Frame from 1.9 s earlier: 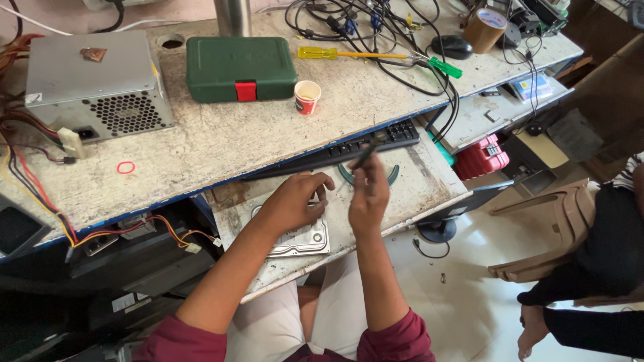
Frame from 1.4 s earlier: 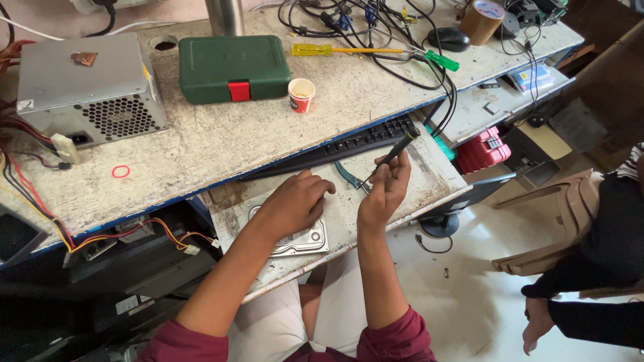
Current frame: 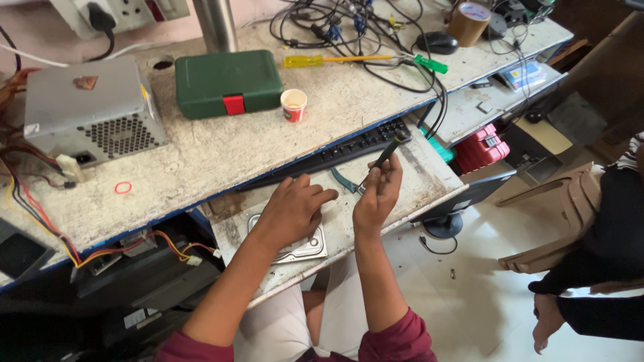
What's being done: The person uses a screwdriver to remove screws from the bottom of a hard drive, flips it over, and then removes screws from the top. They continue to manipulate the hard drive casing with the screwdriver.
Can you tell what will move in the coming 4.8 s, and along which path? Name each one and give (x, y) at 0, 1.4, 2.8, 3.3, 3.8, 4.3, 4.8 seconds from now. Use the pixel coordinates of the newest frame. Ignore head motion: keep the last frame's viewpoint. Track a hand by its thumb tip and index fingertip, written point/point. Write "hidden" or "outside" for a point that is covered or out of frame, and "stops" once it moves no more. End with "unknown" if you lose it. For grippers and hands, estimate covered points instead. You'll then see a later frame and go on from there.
dark green precision screwdriver: (383, 157) (348, 173) (339, 213) (293, 208) (292, 192) (293, 198) (302, 194)
left hand: (317, 214)/(335, 199) (278, 241)/(262, 199) (285, 269)/(253, 205) stops
right hand: (375, 171)/(388, 153) (339, 181)/(339, 170) (329, 224)/(334, 209) (285, 221)/(287, 208) (285, 206)/(286, 189) (285, 214)/(287, 198) (296, 208)/(296, 192)

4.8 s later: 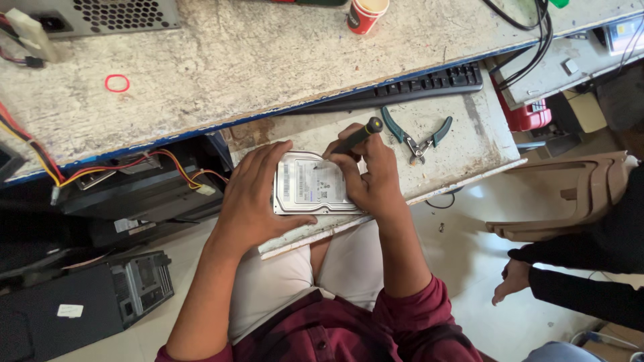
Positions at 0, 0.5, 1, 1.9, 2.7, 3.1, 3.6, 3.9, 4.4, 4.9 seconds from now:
dark green precision screwdriver: (350, 142) (394, 158) (379, 165) (371, 171) (385, 165) (380, 175) (389, 172) (388, 170) (391, 172) (377, 167)
right hand: (337, 156)/(346, 138) (375, 166)/(387, 156) (364, 175)/(374, 163) (342, 176)/(370, 166) (358, 174)/(370, 170) (356, 179)/(368, 175) (363, 174)/(373, 172) (364, 175)/(375, 168) (366, 174)/(374, 173) (356, 176)/(365, 171)

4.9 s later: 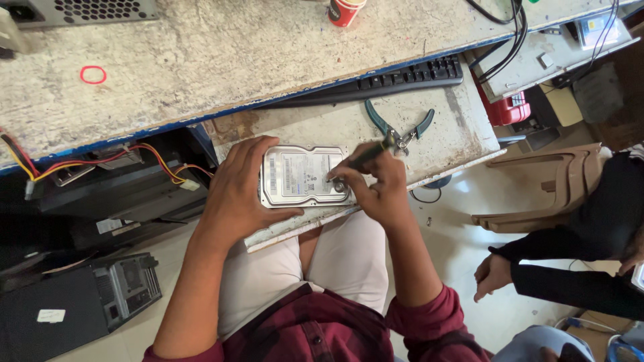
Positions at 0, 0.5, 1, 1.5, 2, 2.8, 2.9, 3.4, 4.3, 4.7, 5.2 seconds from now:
dark green precision screwdriver: (362, 159) (351, 158) (350, 155) (342, 163) (345, 157) (337, 149) (350, 149) (354, 162) (346, 161) (350, 162) (352, 164)
left hand: (298, 214)/(275, 138) (299, 216)/(278, 140) (299, 217)/(280, 144) (300, 216)/(281, 142) (298, 215)/(280, 142) (296, 217)/(277, 143) (296, 217)/(278, 145) (296, 217)/(279, 144) (322, 215)/(317, 148) (321, 214)/(316, 150) (321, 217)/(320, 155)
right hand: (342, 168)/(351, 163) (339, 173)/(340, 168) (332, 154)/(366, 117) (346, 142)/(347, 129) (359, 135)/(356, 126) (306, 141)/(324, 122) (324, 134)/(354, 122) (372, 141)/(378, 128) (350, 148)/(353, 131) (346, 145)/(363, 138) (337, 167)/(356, 144)

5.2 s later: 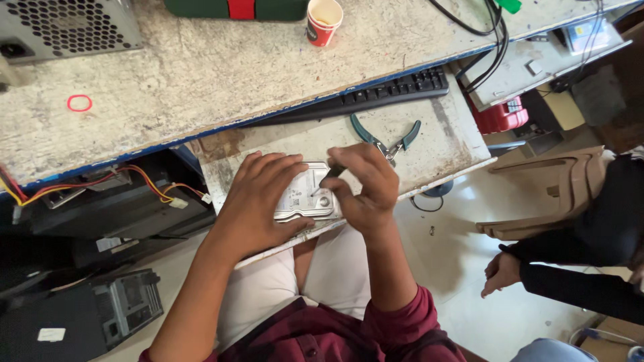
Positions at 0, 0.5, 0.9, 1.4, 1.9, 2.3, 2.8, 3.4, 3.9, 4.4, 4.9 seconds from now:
dark green precision screwdriver: (333, 173) (337, 170) (331, 174) (326, 179) (323, 185) (323, 183) (362, 171) (362, 172) (369, 174) (339, 208) (342, 150)
silver hard drive: (294, 192) (295, 191) (295, 191) (295, 191) (295, 191) (295, 191) (299, 204) (304, 201) (302, 202) (296, 198) (298, 199)
left hand: (310, 226)/(305, 165) (319, 188)/(327, 177) (323, 187)/(321, 183) (322, 189)/(326, 181) (316, 197)/(324, 191) (318, 195)/(321, 188) (299, 184)/(310, 174) (300, 181)/(307, 173) (299, 185)/(308, 173) (297, 192)/(315, 168) (293, 189)/(310, 165)
right hand: (320, 176)/(334, 153) (327, 167)/(337, 147) (328, 167)/(336, 147) (338, 174)/(333, 165) (360, 186)/(346, 194) (340, 184)/(320, 176) (358, 155)/(379, 131) (361, 158)/(377, 145) (368, 161)/(386, 148) (329, 202)/(346, 210) (331, 133)/(341, 110)

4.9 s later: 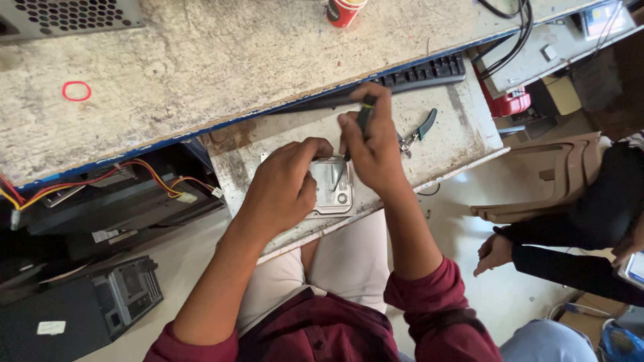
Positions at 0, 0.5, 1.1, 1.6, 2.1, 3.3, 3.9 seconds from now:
dark green precision screwdriver: (355, 136) (371, 148) (388, 202) (380, 176) (351, 175) (353, 162) (351, 162)
left hand: (304, 177)/(323, 152) (305, 180)/(325, 158) (309, 193)/(328, 171) (309, 194)/(329, 171) (309, 190)/(328, 162) (329, 181)/(334, 171) (332, 187)/(335, 173)
right hand: (344, 117)/(355, 93) (370, 129)/(387, 116) (382, 201)/(405, 202) (382, 166)/(405, 160) (350, 172)/(355, 156) (371, 157)/(370, 131) (334, 172)/(342, 149)

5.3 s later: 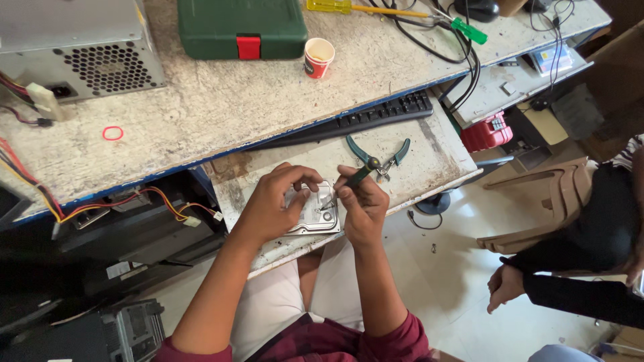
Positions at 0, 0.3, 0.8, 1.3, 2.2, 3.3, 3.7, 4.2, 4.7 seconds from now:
dark green precision screwdriver: (353, 180) (359, 182) (358, 184) (349, 186) (343, 186) (344, 185) (348, 186) (375, 180) (363, 182)
left hand: (307, 195)/(317, 181) (301, 195)/(314, 176) (299, 198)/(314, 177) (298, 199)/(315, 178) (299, 200)/(315, 179) (298, 201)/(314, 179) stops
right hand: (341, 188)/(342, 169) (346, 190)/(348, 170) (345, 193)/(345, 176) (335, 195)/(335, 178) (331, 196)/(336, 170) (334, 192)/(338, 171) (334, 194)/(336, 188) (367, 182)/(373, 169) (350, 186)/(357, 175)

